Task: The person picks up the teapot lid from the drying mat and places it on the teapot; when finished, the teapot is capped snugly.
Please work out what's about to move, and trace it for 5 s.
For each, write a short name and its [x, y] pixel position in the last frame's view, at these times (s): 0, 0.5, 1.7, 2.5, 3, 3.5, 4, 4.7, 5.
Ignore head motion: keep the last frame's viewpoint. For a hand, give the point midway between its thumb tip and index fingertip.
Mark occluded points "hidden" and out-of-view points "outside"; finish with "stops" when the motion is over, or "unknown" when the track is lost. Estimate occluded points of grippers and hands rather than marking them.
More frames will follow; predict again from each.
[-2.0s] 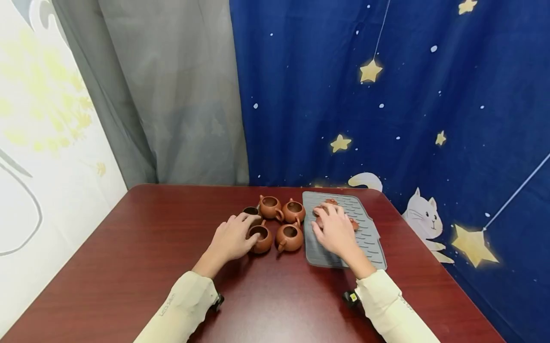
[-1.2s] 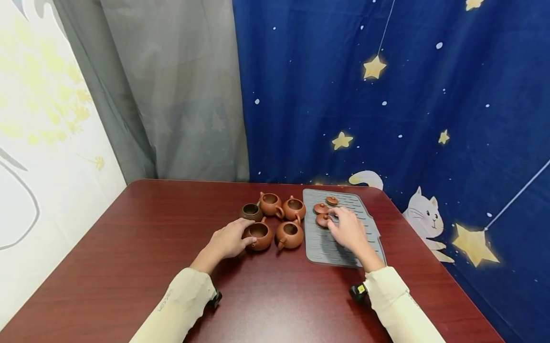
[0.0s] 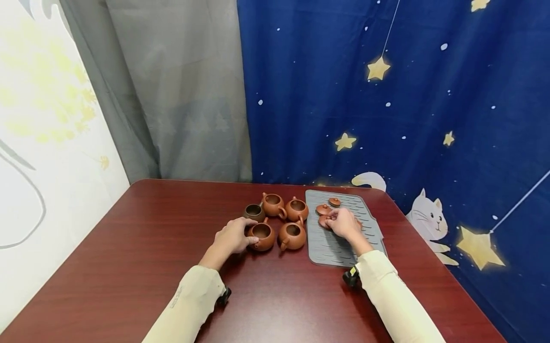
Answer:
reddish-brown clay teapot lid: [324, 221] [325, 222] [310, 218] [292, 220] [281, 225] [269, 227] [260, 229] stops
right hand: [323, 218] [323, 221] [307, 218] [289, 220] [278, 224] [266, 226] [258, 226] stops

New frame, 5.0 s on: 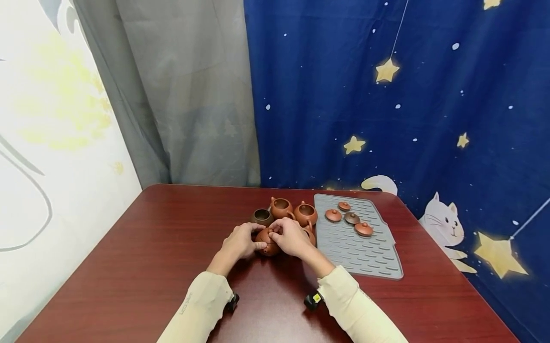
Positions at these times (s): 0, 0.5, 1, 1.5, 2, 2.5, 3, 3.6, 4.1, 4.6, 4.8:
left hand: [261, 236] [261, 237] [262, 236] [274, 232] [289, 235] [294, 236] stops
right hand: [263, 233] [264, 233] [274, 229] [294, 228] [311, 228] [322, 222] [327, 216] [337, 206] [337, 203] stops

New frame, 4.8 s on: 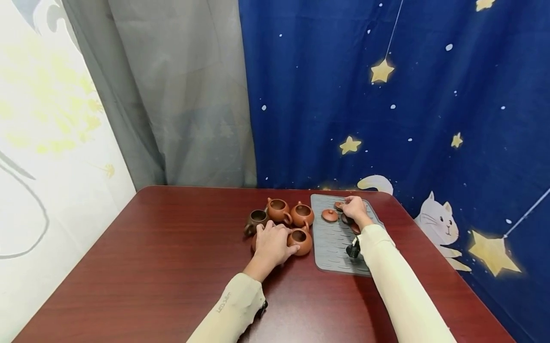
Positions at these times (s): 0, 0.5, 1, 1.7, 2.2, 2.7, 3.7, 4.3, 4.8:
small orange-brown clay teapot lid: [339, 206] [339, 206] [339, 206] [335, 201] [325, 202] [313, 211] [299, 234] stops
right hand: [337, 204] [337, 203] [336, 205] [332, 200] [321, 200] [309, 210] [296, 233] stops

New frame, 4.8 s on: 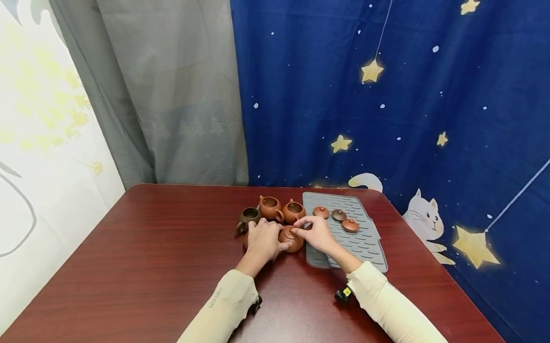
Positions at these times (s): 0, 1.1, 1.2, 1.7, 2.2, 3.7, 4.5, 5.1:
dark brown clay teapot lid: [339, 215] [339, 215] [339, 215] [339, 215] [337, 215] [328, 210] [300, 208] [280, 204]
left hand: [283, 237] [251, 208] [246, 207] [238, 214] stops
right hand: [289, 228] [321, 211] [324, 211] [331, 208] [335, 210] [324, 207] [297, 205] [277, 201]

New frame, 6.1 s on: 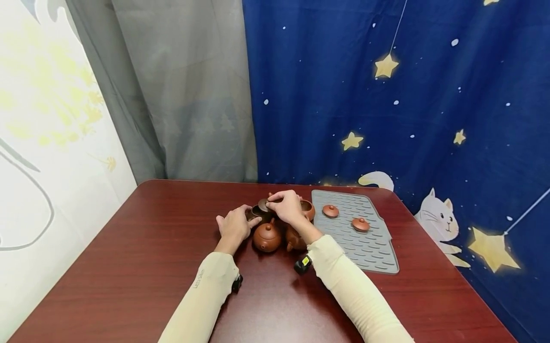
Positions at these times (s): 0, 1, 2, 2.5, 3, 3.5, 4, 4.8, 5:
left hand: [251, 214] [250, 214] [251, 214] [250, 212] [265, 207] [281, 206] [291, 204] stops
right hand: [261, 203] [254, 207] [256, 206] [265, 207] [284, 209] [303, 208] [318, 205] [328, 202] [328, 204]

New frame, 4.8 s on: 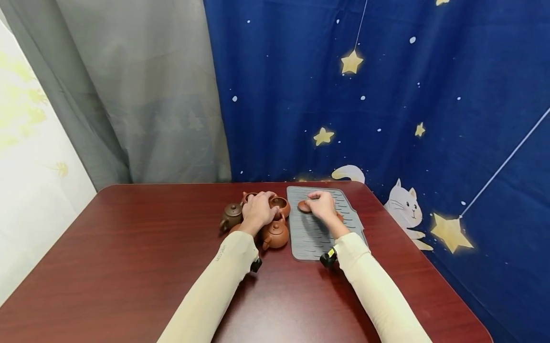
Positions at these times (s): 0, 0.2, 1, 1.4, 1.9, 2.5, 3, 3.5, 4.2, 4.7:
reddish-brown clay teapot lid: [305, 206] [305, 206] [304, 206] [304, 206] [303, 204] [293, 201] [284, 199] [280, 201] stops
right hand: [302, 199] [303, 201] [301, 203] [300, 204] [299, 201] [289, 197] [281, 195] [276, 196] stops

